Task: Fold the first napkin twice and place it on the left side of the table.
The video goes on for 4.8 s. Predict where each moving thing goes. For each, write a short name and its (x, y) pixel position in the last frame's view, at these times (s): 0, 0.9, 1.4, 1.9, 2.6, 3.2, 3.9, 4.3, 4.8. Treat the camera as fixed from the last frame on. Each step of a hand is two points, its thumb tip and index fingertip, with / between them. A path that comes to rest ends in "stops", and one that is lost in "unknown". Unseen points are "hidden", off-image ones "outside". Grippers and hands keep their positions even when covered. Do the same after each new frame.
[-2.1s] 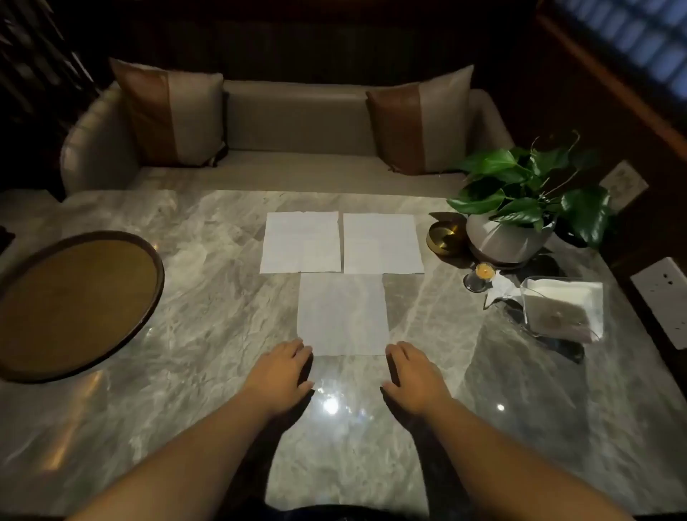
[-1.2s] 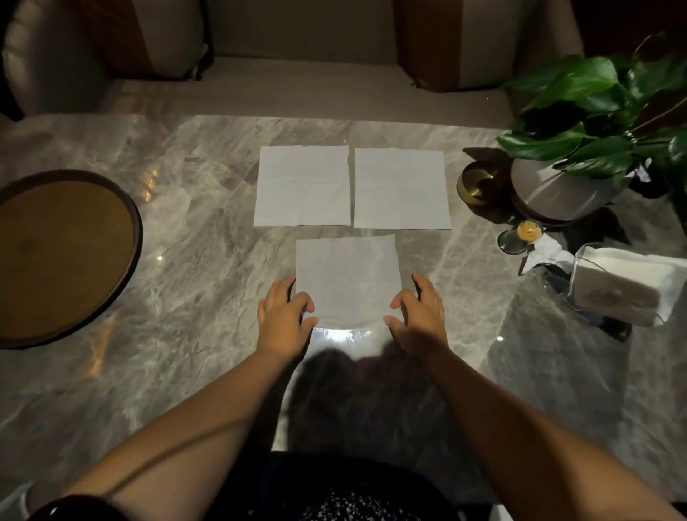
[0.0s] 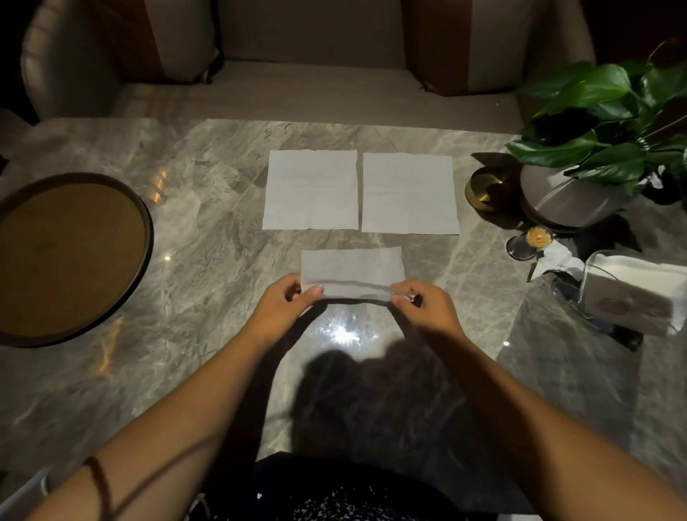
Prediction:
white paper napkin: (352, 274) (355, 289) (355, 291) (357, 289) (355, 288) (358, 289) (357, 290) (358, 289) (365, 292)
left hand: (320, 288)/(320, 288) (309, 293)/(304, 300) (312, 297)/(304, 286) (307, 290)/(300, 275) (348, 297)/(344, 270) (332, 307)/(315, 268) (319, 309)/(302, 267) (319, 310)/(302, 267) (353, 303)/(345, 267)
right hand: (396, 295)/(394, 300) (403, 291)/(411, 302) (401, 290)/(411, 299) (408, 286)/(417, 280) (368, 308)/(367, 281) (388, 305)/(399, 262) (394, 305)/(404, 260) (395, 306)/(404, 259) (399, 270)/(408, 253)

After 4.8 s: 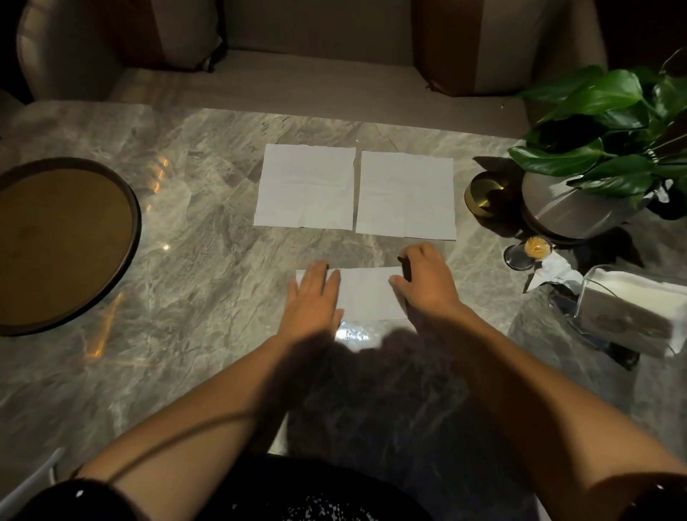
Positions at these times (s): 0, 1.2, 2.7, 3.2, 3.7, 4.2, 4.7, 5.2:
white paper napkin: (355, 294) (361, 276) (339, 274) (333, 277) (332, 276) (339, 272) (332, 275) (332, 275)
left hand: (342, 306)/(336, 268) (351, 291)/(348, 257) (358, 301)/(332, 253) (357, 300)/(332, 257) (296, 310)/(294, 269) (350, 285)/(346, 250) (318, 290)/(313, 253) (311, 291)/(307, 253)
right hand: (392, 274)/(401, 257) (403, 272)/(404, 286) (372, 264)/(368, 265) (358, 284)/(356, 270) (358, 284)/(358, 271) (356, 283)/(356, 264) (357, 288)/(355, 265) (357, 289)/(355, 265)

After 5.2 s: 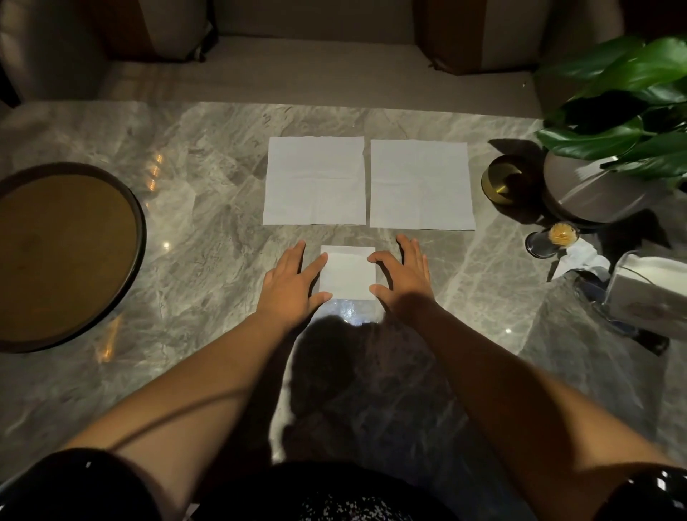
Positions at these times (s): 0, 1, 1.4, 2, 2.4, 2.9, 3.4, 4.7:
white paper napkin: (348, 273) (348, 271) (347, 270) (370, 281) (319, 281) (216, 266) (188, 258) (184, 260)
left hand: (328, 291)/(321, 251) (336, 293)/(333, 262) (339, 287)/(327, 254) (363, 281)/(364, 279) (306, 280)/(311, 272) (194, 269)/(203, 265) (161, 262)/(153, 270) (155, 254)/(159, 247)
right hand: (375, 286)/(371, 261) (370, 264)/(384, 265) (366, 266)/(372, 267) (388, 280)/(384, 278) (342, 272)/(340, 277) (237, 266)/(238, 273) (206, 255)/(211, 259) (204, 262)/(206, 249)

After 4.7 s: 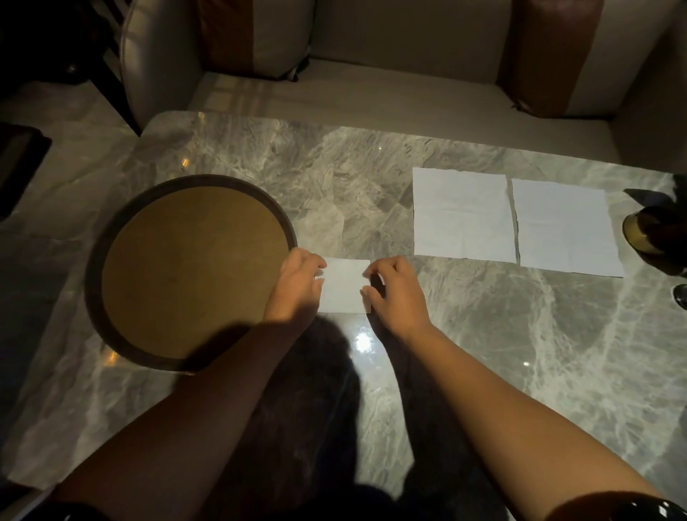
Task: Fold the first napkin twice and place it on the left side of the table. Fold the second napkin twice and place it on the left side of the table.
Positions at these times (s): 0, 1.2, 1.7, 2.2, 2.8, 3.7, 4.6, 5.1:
white paper napkin: (565, 227) (565, 227) (565, 227) (565, 227) (565, 227) (576, 270) (582, 317) (578, 318)
left hand: (319, 277)/(323, 270) (318, 303)/(313, 256) (348, 300)/(332, 252) (500, 322)/(475, 285) (568, 300)/(547, 265) (568, 362)/(554, 306) (562, 379)/(551, 348) (555, 356)/(549, 361)
right hand: (365, 289)/(368, 276) (362, 307)/(368, 259) (387, 287)/(393, 250) (518, 303)/(520, 279) (605, 305)/(608, 273) (614, 353)/(621, 311) (642, 379)/(646, 353) (634, 366)/(649, 373)

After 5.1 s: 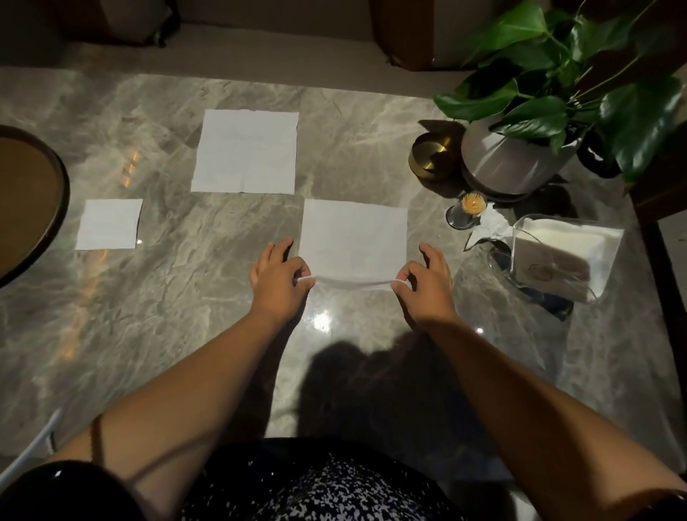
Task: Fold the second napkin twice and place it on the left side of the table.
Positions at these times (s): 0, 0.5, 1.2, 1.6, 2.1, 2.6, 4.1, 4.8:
left hand: (312, 277)/(306, 282) (306, 259)/(296, 271) (313, 246)/(297, 220) (303, 251)/(294, 220) (302, 259)/(297, 229) (341, 241)/(344, 226) (344, 251)/(337, 219) (339, 254)/(334, 222)
right hand: (394, 283)/(400, 286) (389, 288)/(395, 257) (401, 244)/(413, 257) (398, 239)/(408, 248) (397, 236)/(403, 233) (357, 240)/(352, 219) (372, 228)/(382, 217) (388, 238)/(387, 243)

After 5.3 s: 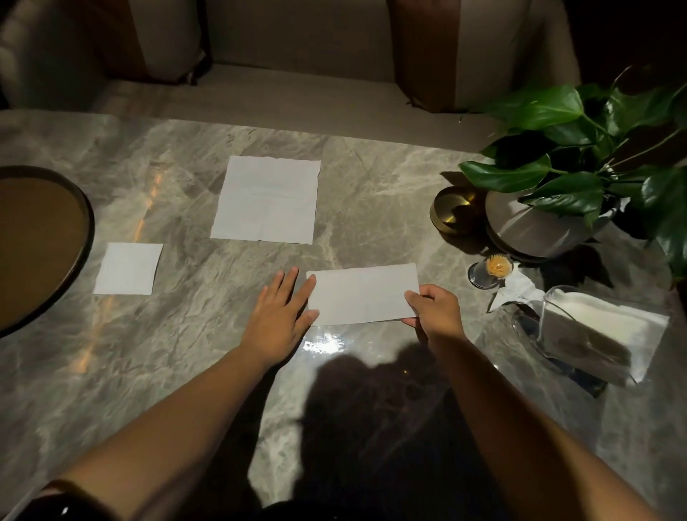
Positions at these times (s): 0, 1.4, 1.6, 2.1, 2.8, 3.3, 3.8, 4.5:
white paper napkin: (362, 294) (335, 295) (335, 296) (341, 295) (335, 296) (336, 297) (335, 295) (320, 285)
left hand: (314, 310)/(310, 276) (323, 320)/(310, 276) (321, 320)/(310, 276) (346, 304)/(337, 267) (314, 315)/(305, 271) (312, 314)/(306, 275) (312, 315)/(305, 275) (313, 273)/(310, 253)
right hand: (408, 295)/(406, 299) (360, 303)/(357, 281) (360, 304)/(358, 279) (359, 302)/(357, 278) (360, 304)/(356, 280) (347, 278)/(357, 266) (349, 284)/(355, 294) (345, 275)/(343, 281)

